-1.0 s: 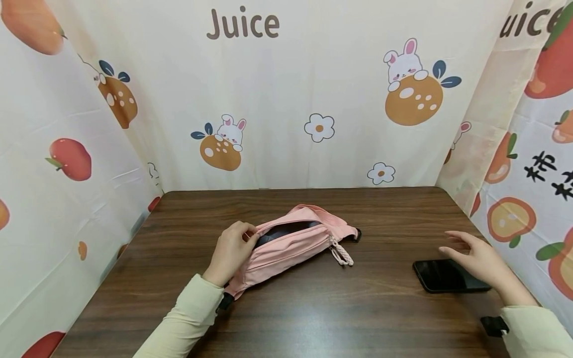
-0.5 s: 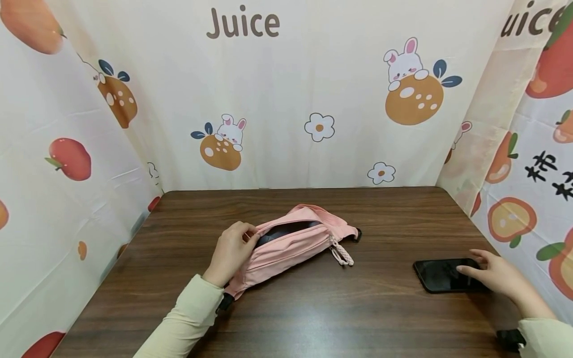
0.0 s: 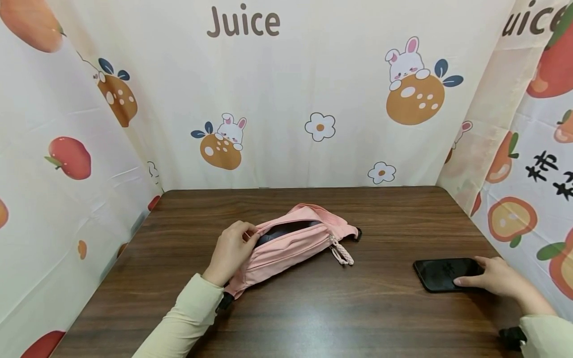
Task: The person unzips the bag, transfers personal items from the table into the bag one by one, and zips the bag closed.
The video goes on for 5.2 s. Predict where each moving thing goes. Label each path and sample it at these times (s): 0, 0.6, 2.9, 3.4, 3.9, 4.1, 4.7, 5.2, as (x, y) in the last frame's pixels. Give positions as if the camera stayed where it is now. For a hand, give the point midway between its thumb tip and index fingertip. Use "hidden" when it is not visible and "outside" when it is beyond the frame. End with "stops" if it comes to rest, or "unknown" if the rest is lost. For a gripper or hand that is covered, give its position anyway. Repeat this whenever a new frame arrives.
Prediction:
black smartphone: (450, 274) (450, 275) (434, 256) (412, 238) (388, 219) (378, 210) (339, 207) (316, 207)
right hand: (471, 271) (470, 271) (460, 249) unknown

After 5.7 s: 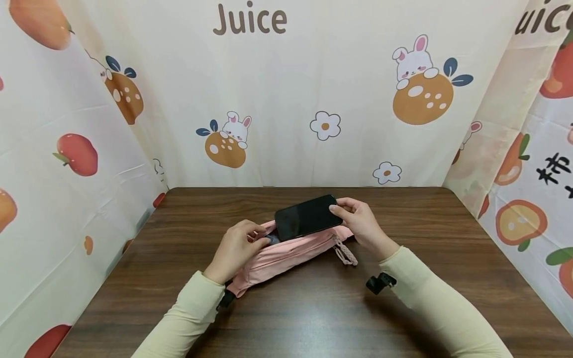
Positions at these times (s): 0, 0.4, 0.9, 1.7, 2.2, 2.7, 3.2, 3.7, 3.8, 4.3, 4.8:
black smartphone: (308, 217) (303, 224) (299, 230) (291, 231) stops
right hand: (331, 208) (326, 213) (320, 217) (308, 221) (304, 224) (308, 230) (309, 233) (314, 237) (316, 238) (319, 237) (319, 226)

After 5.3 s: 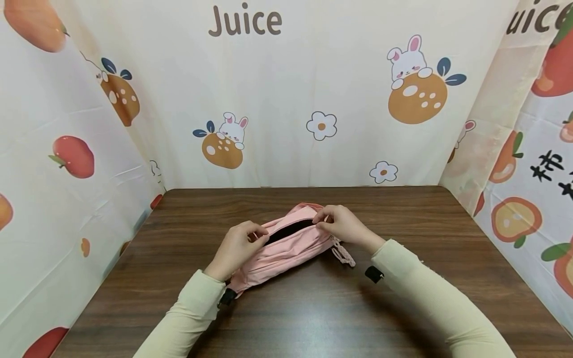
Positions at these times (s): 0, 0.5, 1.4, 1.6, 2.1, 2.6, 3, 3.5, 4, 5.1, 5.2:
left hand: (267, 239) (253, 236) (249, 242) stops
right hand: (316, 227) (310, 223) (266, 240) (257, 249) (242, 266) (238, 270) (236, 272) (235, 276) (235, 268) (241, 257) (242, 257)

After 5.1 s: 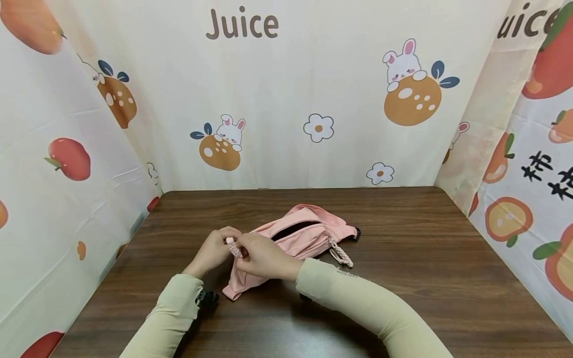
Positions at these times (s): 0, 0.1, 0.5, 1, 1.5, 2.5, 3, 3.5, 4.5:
left hand: (242, 245) (243, 244) (244, 245) (240, 246) (242, 258) (241, 266) (242, 266) (242, 266) (249, 260)
right hand: (240, 258) (240, 259) (242, 252) (245, 241) (246, 238) (246, 239) (253, 236) (257, 233) (274, 223)

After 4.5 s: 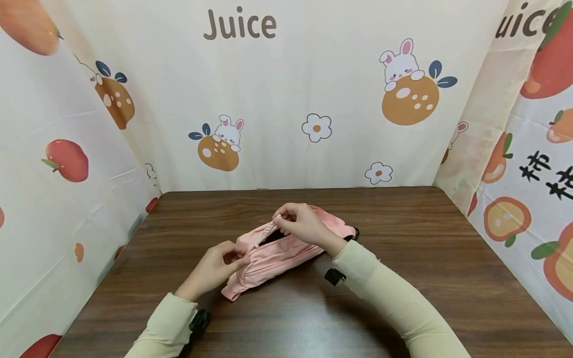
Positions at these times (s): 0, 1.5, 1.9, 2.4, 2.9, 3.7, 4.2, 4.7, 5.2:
right hand: (273, 222) (304, 210) (312, 210) (327, 207) (336, 207) (354, 210) (359, 217) (363, 222) (360, 226)

